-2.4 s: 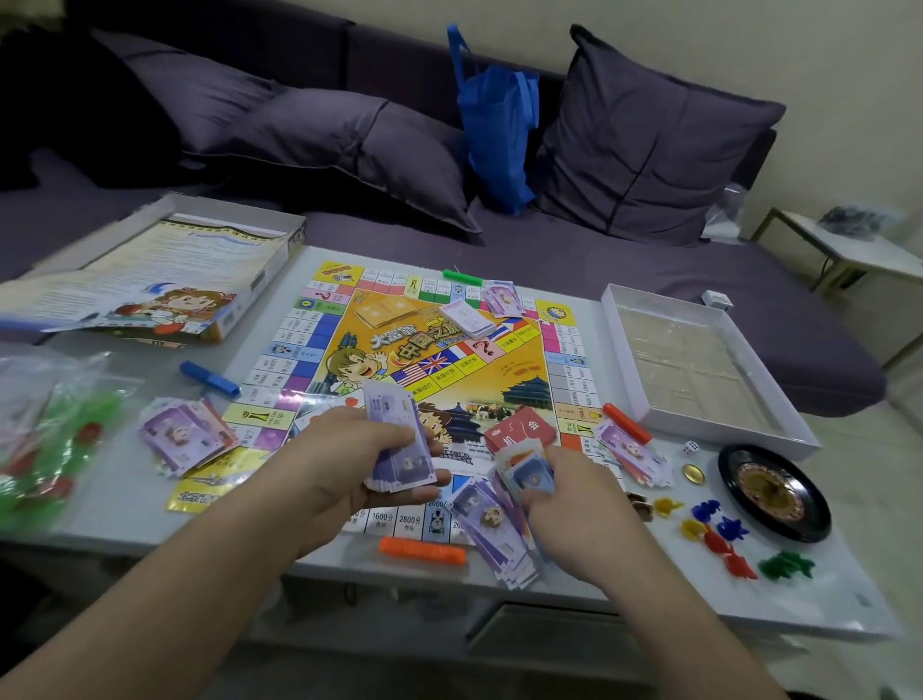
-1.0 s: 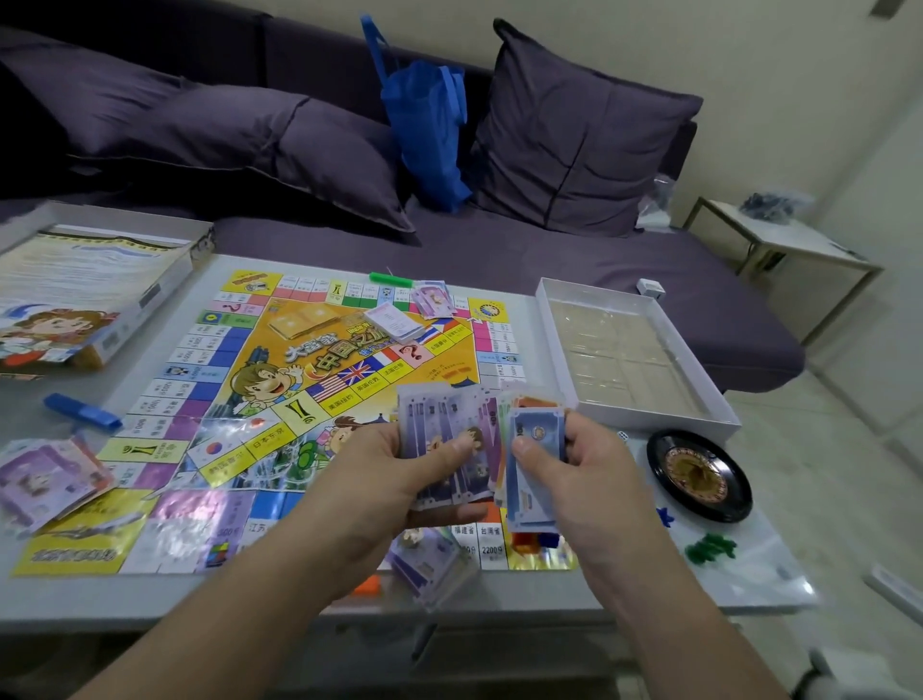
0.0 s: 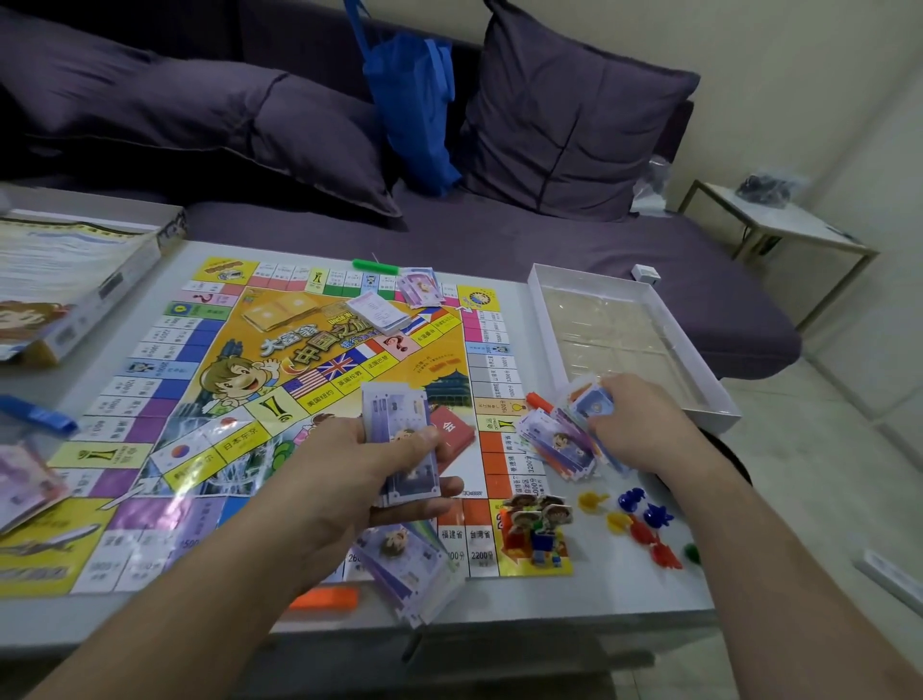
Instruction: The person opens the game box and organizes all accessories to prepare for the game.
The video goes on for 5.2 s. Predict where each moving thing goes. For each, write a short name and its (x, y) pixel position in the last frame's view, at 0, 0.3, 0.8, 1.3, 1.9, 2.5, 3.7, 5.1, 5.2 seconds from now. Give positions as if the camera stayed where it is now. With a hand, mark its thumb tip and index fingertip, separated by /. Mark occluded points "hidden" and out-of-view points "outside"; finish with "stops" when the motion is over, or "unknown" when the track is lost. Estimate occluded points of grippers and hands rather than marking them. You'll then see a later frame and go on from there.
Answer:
play money stack with blue top note: (593, 408) (576, 395) (448, 431) (410, 414) (465, 290) (464, 287) (277, 445) (58, 437) (62, 445)
bunch of purple play banknotes: (399, 440) (386, 441) (340, 431) (284, 403) (278, 318) (293, 322) (128, 461) outside outside
left hand: (438, 437)/(437, 444) (403, 439)/(413, 433) (354, 430)/(371, 427) (314, 401)/(316, 394) (310, 307)/(320, 326) (299, 324)/(313, 324) (154, 463)/(176, 454) outside outside
right hand: (605, 419)/(593, 428) (557, 377)/(542, 377) (424, 397)/(409, 398) (381, 388)/(367, 387) (450, 284)/(452, 288) (455, 283)/(463, 281) (240, 419)/(220, 411) outside outside

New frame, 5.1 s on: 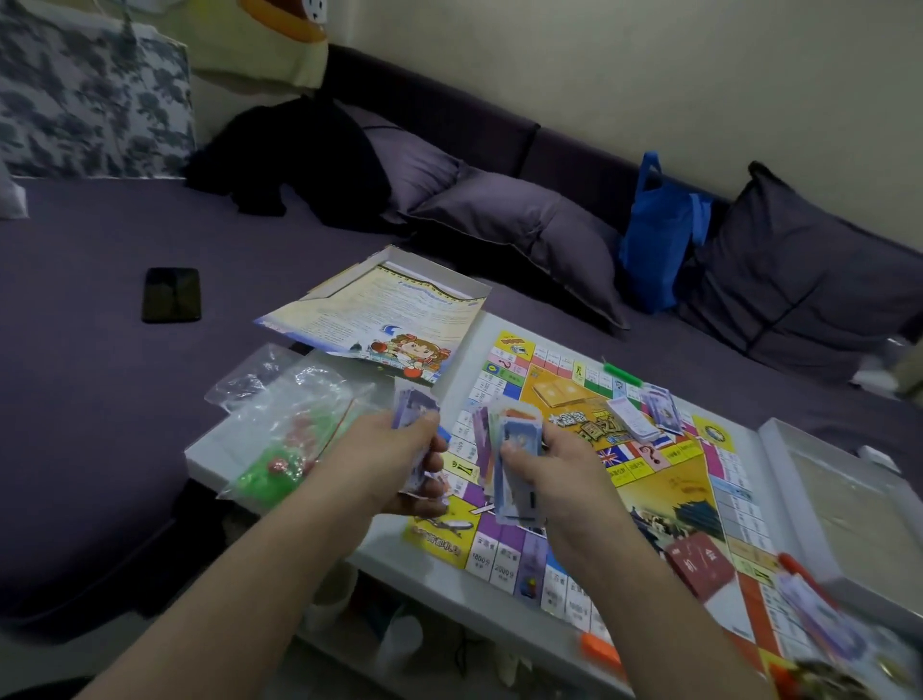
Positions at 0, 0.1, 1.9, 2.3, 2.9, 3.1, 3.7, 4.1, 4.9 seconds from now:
play money stack with blue top note: (521, 465) (537, 475) (710, 597) (698, 574) (603, 471) (551, 435) (556, 444) stops
bunch of purple play banknotes: (415, 430) (479, 451) hidden hidden hidden hidden hidden hidden hidden
left hand: (437, 415)/(441, 452) (494, 415)/(498, 468) (798, 557)/(783, 595) unknown
right hand: (502, 444)/(494, 437) (524, 451)/(521, 434) (721, 658)/(741, 507) (705, 634)/(760, 496) (586, 496)/(628, 472) (532, 439)/(567, 424) (611, 444)/(606, 466) (765, 632)/(744, 590) outside

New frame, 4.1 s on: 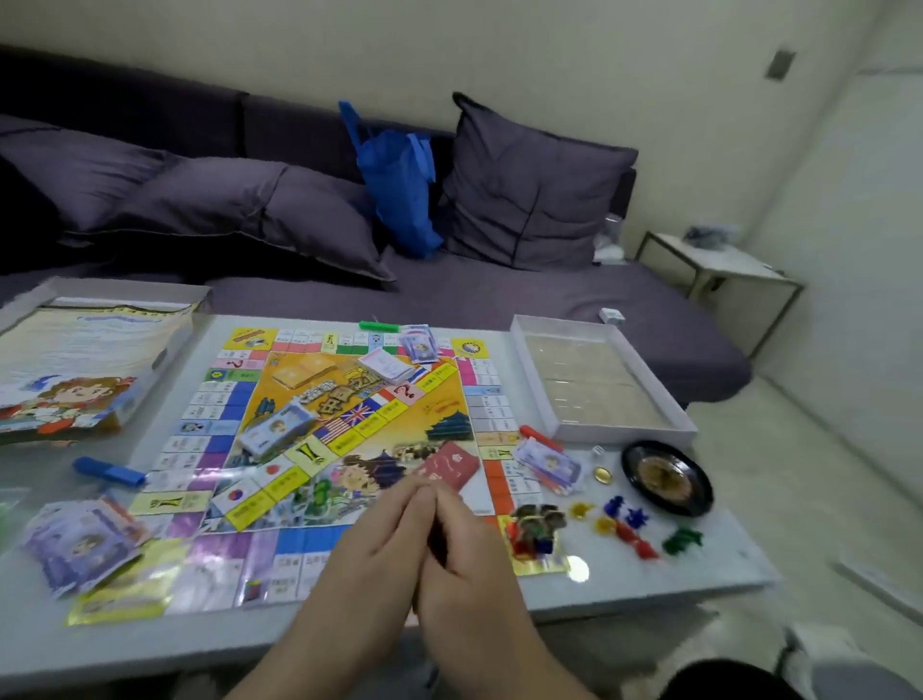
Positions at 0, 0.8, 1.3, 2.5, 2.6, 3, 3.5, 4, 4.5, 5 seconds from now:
green game tokens: (682, 541) (699, 540) (667, 575) (625, 572) (623, 570) (617, 560) (633, 559) (615, 564) (613, 573) hidden
red game tokens: (636, 541) (636, 541) hidden (642, 550) (637, 557) (616, 584) (636, 581) (628, 588) (619, 594) hidden
blue game tokens: (625, 512) (625, 512) (625, 512) (625, 512) (625, 512) (631, 512) (645, 522) (611, 584) (601, 590) hidden
yellow game tokens: (593, 518) (593, 518) (593, 518) (593, 518) (593, 518) (593, 518) (593, 518) (593, 518) (595, 522) (615, 436)
left hand: (432, 487)/(470, 493) (664, 567)/(677, 581) (667, 537)/(688, 548) (615, 520)/(649, 541) (623, 525)/(648, 529) (610, 535)/(640, 545) (629, 531)/(655, 531) (620, 540)/(642, 556) (604, 541)/(638, 561) (649, 483)/(647, 479)
right hand: (409, 526)/(383, 499) (680, 541)/(674, 526) (670, 568)/(653, 533) (633, 540)/(628, 522) (619, 555)/(608, 524) (624, 510)/(617, 481) (640, 521)/(633, 512) (669, 508)/(653, 495) (610, 521)/(601, 521) (643, 500)/(631, 483)

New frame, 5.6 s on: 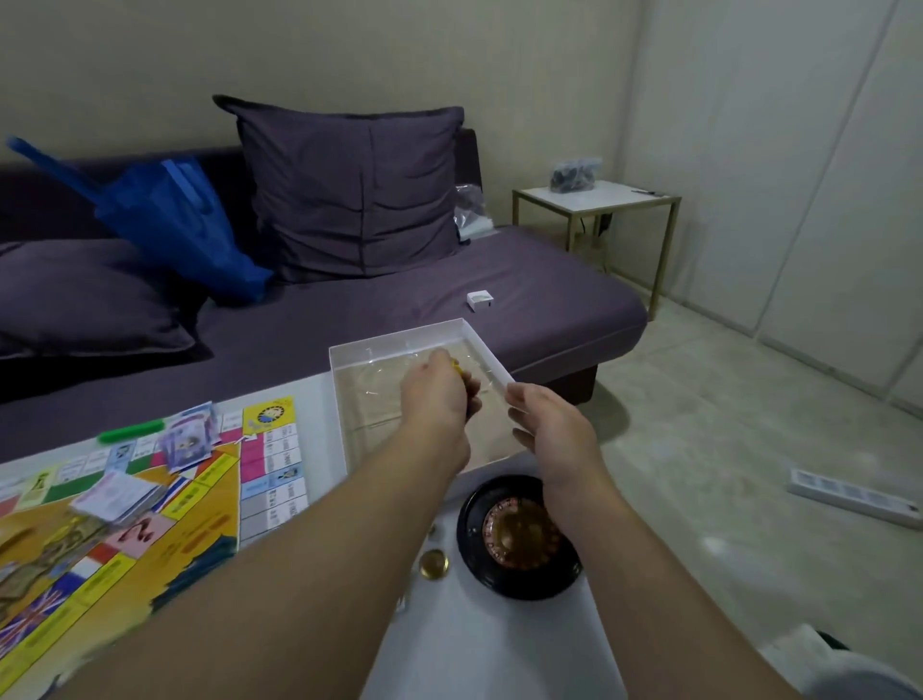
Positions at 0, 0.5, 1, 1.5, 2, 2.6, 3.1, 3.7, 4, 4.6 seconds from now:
yellow game tokens: (459, 369) (469, 406) stops
small white die: (427, 527) (427, 527) (427, 527) (465, 464) (476, 451) (488, 439) stops
small gold disc: (434, 564) (434, 564) (434, 564) (434, 564) (440, 564) (467, 485) (489, 419) (489, 463) stops
black toy roulette wheel: (519, 534) (519, 534) (519, 534) (519, 534) (519, 534) (519, 534) (519, 534) (519, 534) (510, 549) (485, 535)
left hand: (447, 368)/(462, 367) (473, 364)/(493, 368) (403, 410)/(415, 412) (341, 515)/(368, 505) (366, 508)/(399, 475) (357, 512)/(388, 484) (355, 497)/(391, 470) (367, 497)/(405, 475) (390, 517)/(426, 493) (391, 526)/(424, 503)
right hand: (520, 393)/(498, 394) (545, 397)/(525, 387) (442, 543)/(422, 503) (457, 479)/(448, 462) (432, 555)/(420, 526) (437, 569)/(421, 555) (494, 411)/(494, 411) (554, 430)/(526, 436) (509, 506)/(528, 456) (466, 600)/(500, 436)

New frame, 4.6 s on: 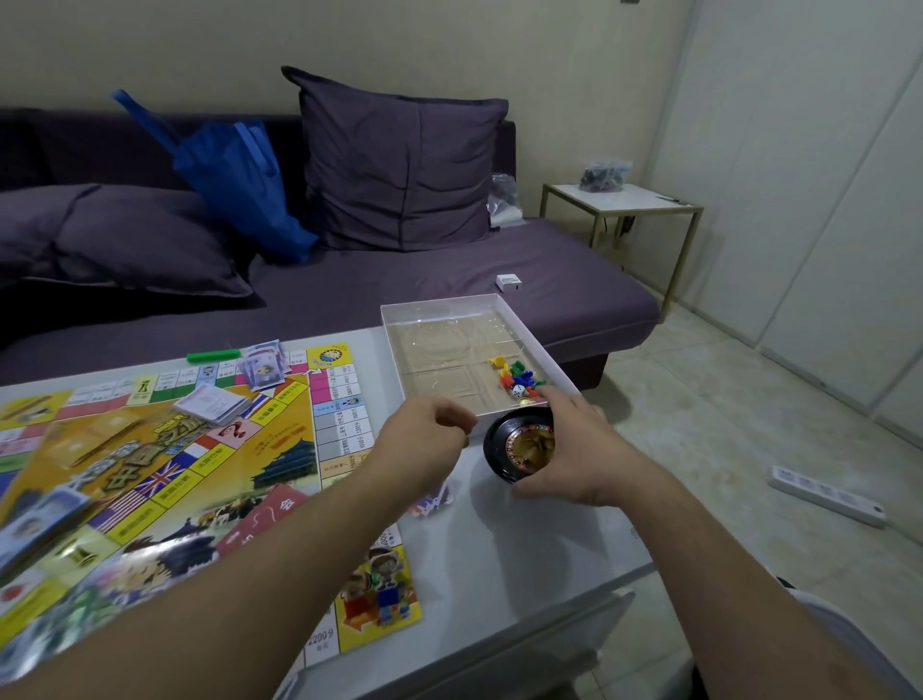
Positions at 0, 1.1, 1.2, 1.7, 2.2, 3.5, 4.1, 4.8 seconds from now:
black toy roulette wheel: (526, 446) (19, 565) (14, 581) (52, 603) (96, 587) stops
left hand: (451, 436)/(478, 421) (42, 544)/(55, 532) (30, 565)/(46, 548) (32, 593)/(40, 569) outside outside outside outside
right hand: (506, 494)/(537, 382) (45, 630)/(109, 479) (33, 656)/(97, 498) (49, 688)/(95, 518) (14, 580)/(10, 588) outside outside outside

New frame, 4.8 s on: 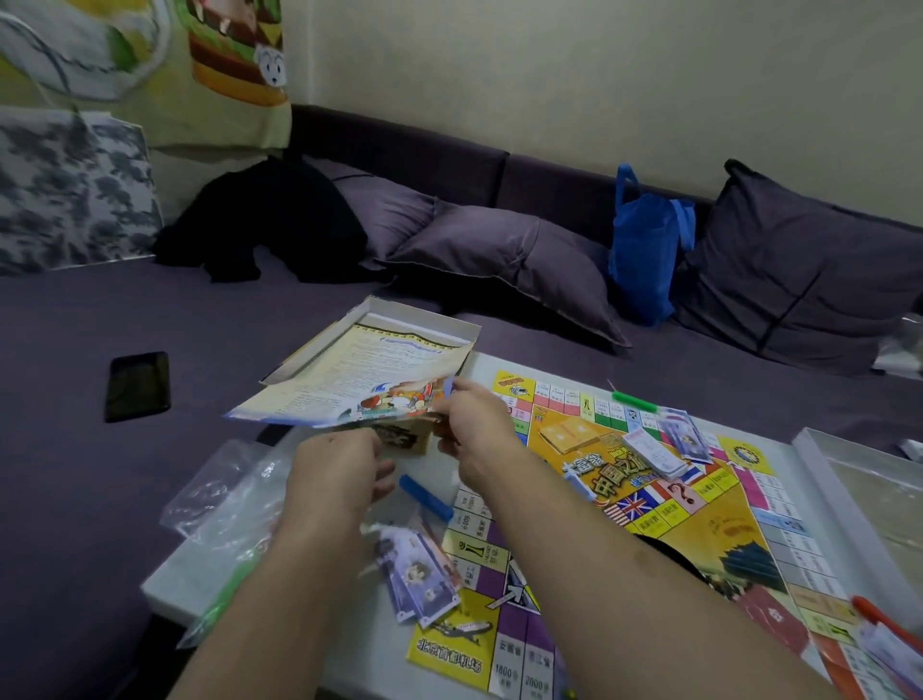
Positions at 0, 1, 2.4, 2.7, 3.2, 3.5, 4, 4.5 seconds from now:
illustrated instruction sheet: (361, 378) (660, 474) (713, 447) (698, 499) (627, 491) (640, 505) (775, 558) outside
left hand: (373, 451)/(378, 444) (591, 434)/(528, 342) (689, 456)/(697, 447) (720, 499)/(747, 523) (760, 445)/(773, 483) (791, 532)/(790, 523) (908, 599)/(917, 583) outside
right hand: (439, 408)/(438, 383) outside/(895, 427) outside outside outside/(829, 547) (905, 662)/(906, 547) outside outside

